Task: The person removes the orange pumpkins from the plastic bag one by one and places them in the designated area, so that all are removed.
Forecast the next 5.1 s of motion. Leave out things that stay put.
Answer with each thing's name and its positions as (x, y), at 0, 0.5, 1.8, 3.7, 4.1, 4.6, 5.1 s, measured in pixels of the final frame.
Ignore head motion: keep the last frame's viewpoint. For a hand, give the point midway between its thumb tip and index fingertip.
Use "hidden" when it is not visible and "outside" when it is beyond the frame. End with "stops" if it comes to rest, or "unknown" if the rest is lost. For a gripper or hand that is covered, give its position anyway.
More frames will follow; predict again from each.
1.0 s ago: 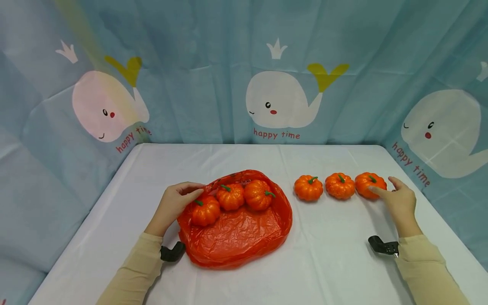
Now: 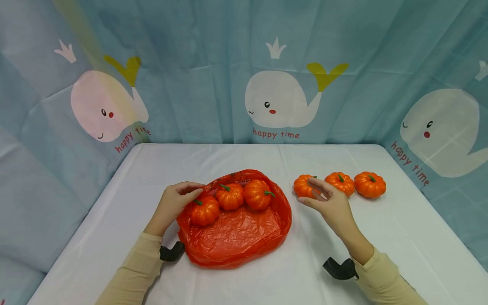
small orange pumpkin: (258, 195) (258, 195) (258, 195) (258, 201) (255, 211) (259, 208) (278, 200)
right hand: (300, 189) (271, 202) (266, 202) (260, 208) (259, 209) (264, 205) (285, 197)

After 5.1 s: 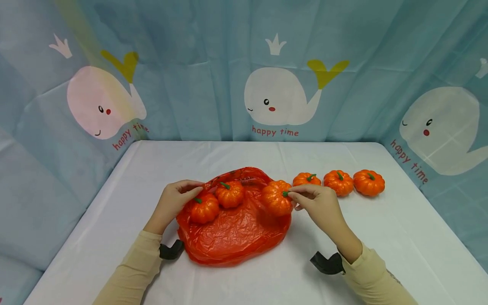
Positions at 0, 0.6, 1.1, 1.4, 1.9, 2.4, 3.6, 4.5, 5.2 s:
small orange pumpkin: (278, 198) (306, 200) (316, 208) (319, 213) (317, 218) stops
right hand: (285, 196) (315, 196) (323, 205) (325, 209) (324, 214) (323, 214) (257, 194) (228, 193) (226, 192)

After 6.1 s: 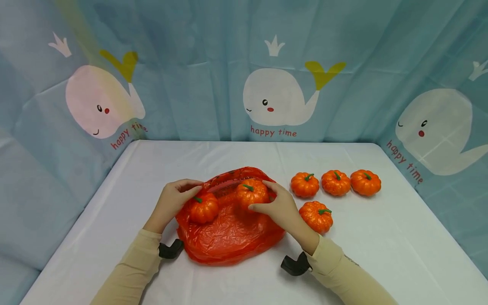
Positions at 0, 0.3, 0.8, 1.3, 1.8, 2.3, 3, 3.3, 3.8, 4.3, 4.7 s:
small orange pumpkin: (252, 194) (262, 195) (285, 190) (310, 186) (341, 191) (355, 203) (355, 209) stops
right hand: (251, 193) (261, 194) (287, 189) (315, 186) (346, 190) (362, 202) unknown

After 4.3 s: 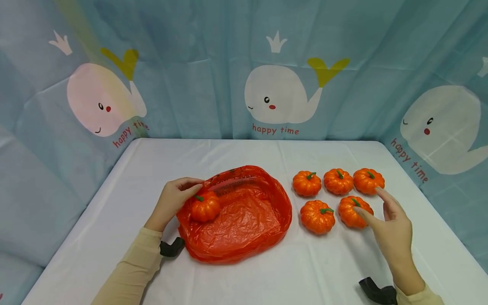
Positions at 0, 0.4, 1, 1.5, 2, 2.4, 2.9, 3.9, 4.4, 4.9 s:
small orange pumpkin: (205, 206) (205, 206) (205, 206) (205, 206) (205, 206) (204, 206) (205, 205) (252, 202) (294, 195) (337, 197)
right hand: (364, 198) (305, 202) (249, 206) (225, 205) (209, 204) (202, 202) (200, 202) (249, 201) (295, 195) (342, 197)

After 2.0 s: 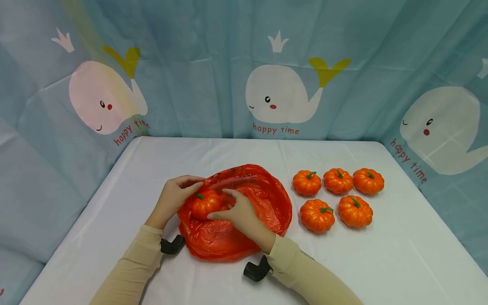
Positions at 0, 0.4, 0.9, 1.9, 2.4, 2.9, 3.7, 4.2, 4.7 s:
small orange pumpkin: (205, 204) (205, 204) (205, 204) (252, 201) (295, 194) (337, 196) (401, 200) (404, 209) (396, 213)
right hand: (210, 202) (203, 200) (201, 200) (249, 199) (295, 194) (341, 196) (407, 198) (415, 209) (408, 213)

